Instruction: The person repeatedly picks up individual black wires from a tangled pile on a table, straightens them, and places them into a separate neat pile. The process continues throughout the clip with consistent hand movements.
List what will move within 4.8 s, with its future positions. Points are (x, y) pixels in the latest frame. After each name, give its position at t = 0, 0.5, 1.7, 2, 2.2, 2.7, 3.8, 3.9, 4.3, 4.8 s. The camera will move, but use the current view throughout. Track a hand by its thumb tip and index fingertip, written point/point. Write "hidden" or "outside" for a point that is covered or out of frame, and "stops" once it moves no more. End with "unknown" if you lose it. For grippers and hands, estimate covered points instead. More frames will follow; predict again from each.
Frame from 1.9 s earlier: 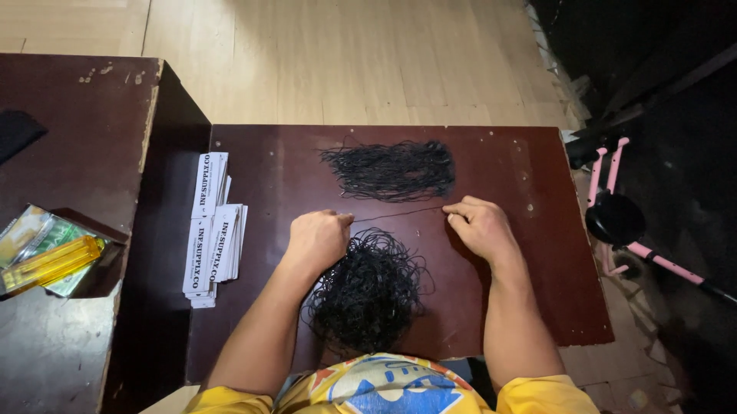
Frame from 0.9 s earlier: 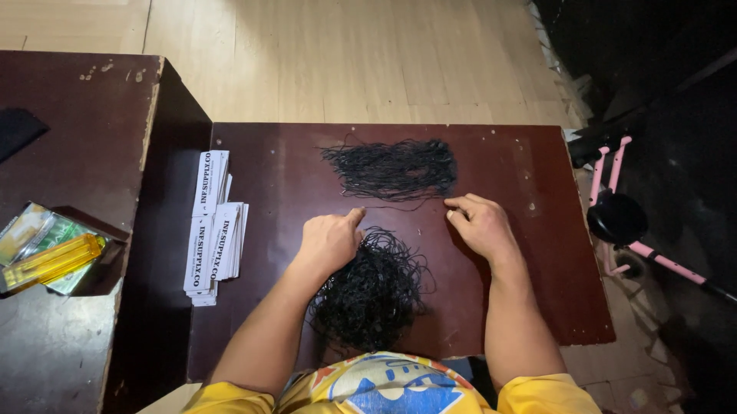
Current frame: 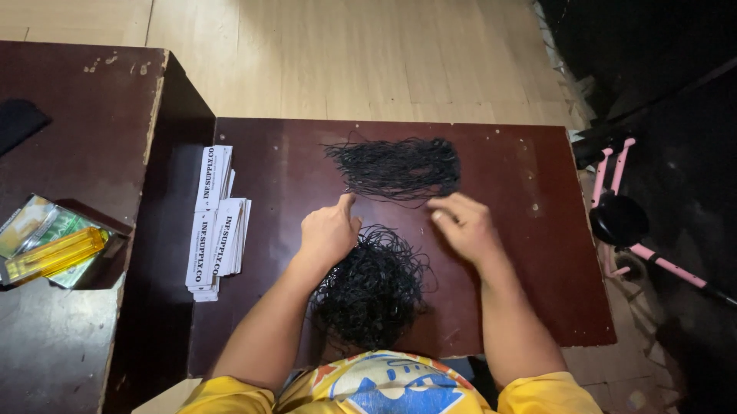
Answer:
left hand: (357, 221)/(350, 200) (380, 231)/(381, 224) (372, 246)/(371, 236) (372, 245)/(368, 239) (383, 242)/(377, 236) (386, 236)/(384, 239) (354, 197)/(361, 209) (352, 208)/(343, 212) (362, 219)/(366, 211) (353, 214)/(343, 209)
right hand: (436, 215)/(427, 206) (394, 250)/(399, 250) (402, 238)/(396, 237) (385, 245)/(387, 245) (391, 240)/(388, 242) (386, 244)/(394, 238) (459, 200)/(457, 195) (452, 210)/(447, 206) stops

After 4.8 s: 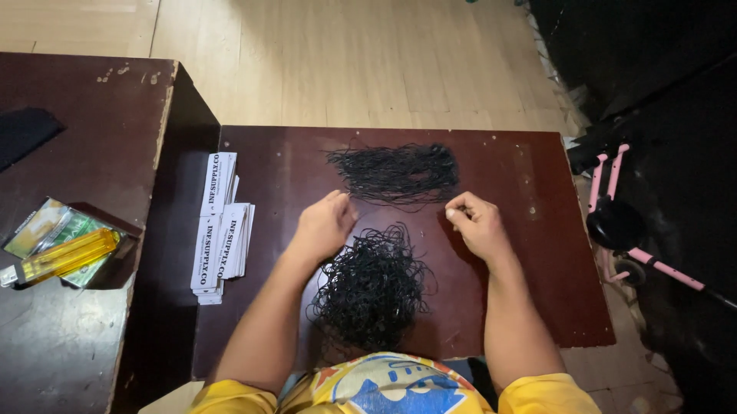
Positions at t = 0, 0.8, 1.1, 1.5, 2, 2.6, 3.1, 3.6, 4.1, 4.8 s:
left hand: (355, 218)/(346, 213) (348, 211)/(342, 209) (370, 227)/(367, 228) (369, 224)/(373, 207) (369, 226)/(371, 216) (368, 223)/(369, 219) (395, 231)/(402, 222) (396, 244)/(402, 246) (385, 257)/(377, 261) (392, 240)/(393, 222)
right hand: (450, 213)/(446, 211) (455, 215)/(455, 212) (456, 219)/(444, 217) (459, 217)/(442, 204) (428, 225)/(416, 214) (385, 248)/(383, 244) (398, 245)/(399, 247) (424, 225)/(424, 222) (439, 214)/(431, 209) (417, 233)/(412, 234)

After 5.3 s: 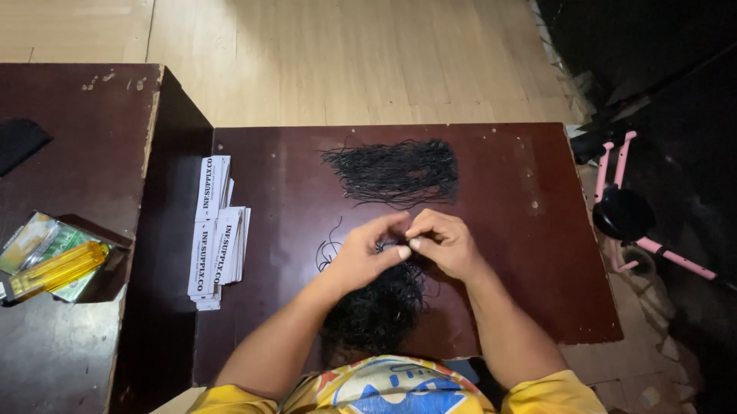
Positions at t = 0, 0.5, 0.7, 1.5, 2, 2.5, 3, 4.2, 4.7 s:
single black wire: (405, 239) (390, 218) (380, 226) (396, 213) (401, 211) hidden hidden hidden hidden
left hand: (408, 254)/(407, 218) (359, 209)/(364, 210) (351, 208)/(350, 205) (341, 214)/(337, 211) (370, 227)/(369, 226) (368, 217)/(361, 190) (385, 201)/(353, 146) (370, 199)/(365, 148) (377, 190)/(363, 142)
right hand: (409, 241)/(407, 236) (441, 225)/(425, 220) (436, 239)/(418, 237) (461, 212)/(453, 206) (447, 220)/(434, 213) (438, 208)/(447, 179) (429, 213)/(444, 152) (420, 203)/(418, 154) (442, 204)/(445, 147)

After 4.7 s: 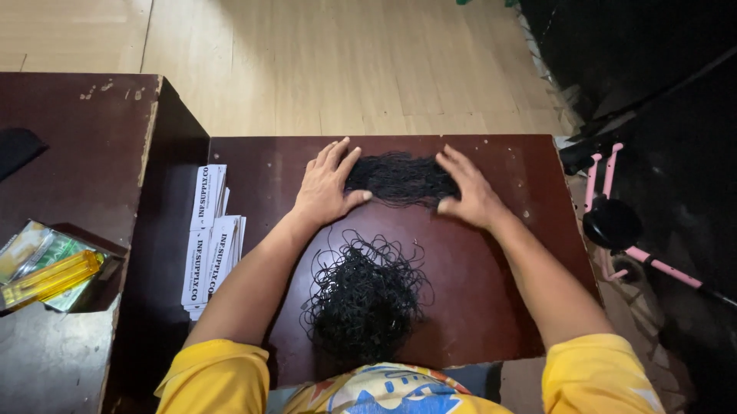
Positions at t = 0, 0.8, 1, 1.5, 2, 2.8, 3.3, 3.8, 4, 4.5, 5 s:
left hand: (370, 197)/(357, 150) (374, 208)/(359, 155) (374, 207)/(360, 155) (375, 207)/(359, 153) (360, 186)/(346, 172) (359, 183)/(345, 172) (359, 184)/(344, 171) (355, 180)/(341, 170) (355, 179)/(341, 170) (353, 177)/(339, 170) (354, 179)/(345, 166)
right hand: (434, 212)/(437, 156) (409, 175)/(409, 153) (412, 185)/(412, 152) (410, 218)/(409, 157) (413, 184)/(412, 162) (408, 191)/(415, 162) (409, 188)/(418, 161) (409, 188)/(417, 161) (409, 204)/(412, 155) (486, 148)/(473, 130) (424, 190)/(425, 155)

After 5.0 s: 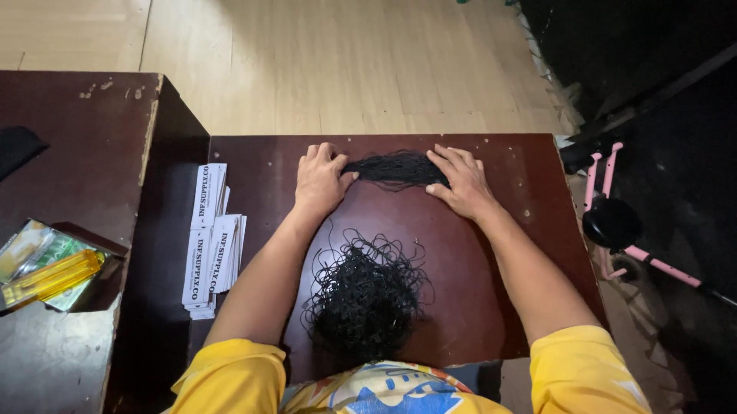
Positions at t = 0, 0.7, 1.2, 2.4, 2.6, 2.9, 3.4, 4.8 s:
left hand: (354, 177)/(346, 164) (362, 227)/(360, 218) (376, 226)/(378, 218) (378, 229)/(383, 225) stops
right hand: (425, 189)/(426, 154) (396, 233)/(394, 222) (382, 259)/(386, 254) (383, 255)/(386, 253) (384, 251)/(391, 250) (396, 234)/(394, 238) (401, 231)/(388, 230) (401, 227)/(403, 227)

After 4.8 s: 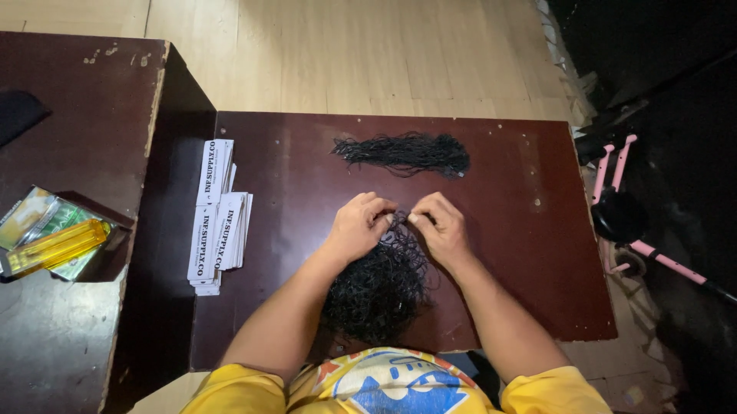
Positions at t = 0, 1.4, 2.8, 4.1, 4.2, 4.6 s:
single black wire: (402, 216) (427, 206) (405, 190) (408, 179) stops
left hand: (391, 218)/(393, 210) (374, 216)/(369, 218) (348, 188)/(350, 176) (377, 205)/(362, 167) (383, 207)/(380, 182) (390, 217)/(383, 185)
right hand: (410, 213)/(413, 214) (487, 180)/(488, 177) (461, 189)/(458, 182) (450, 197)/(448, 188) (441, 203)/(439, 198) (444, 202)/(446, 185)

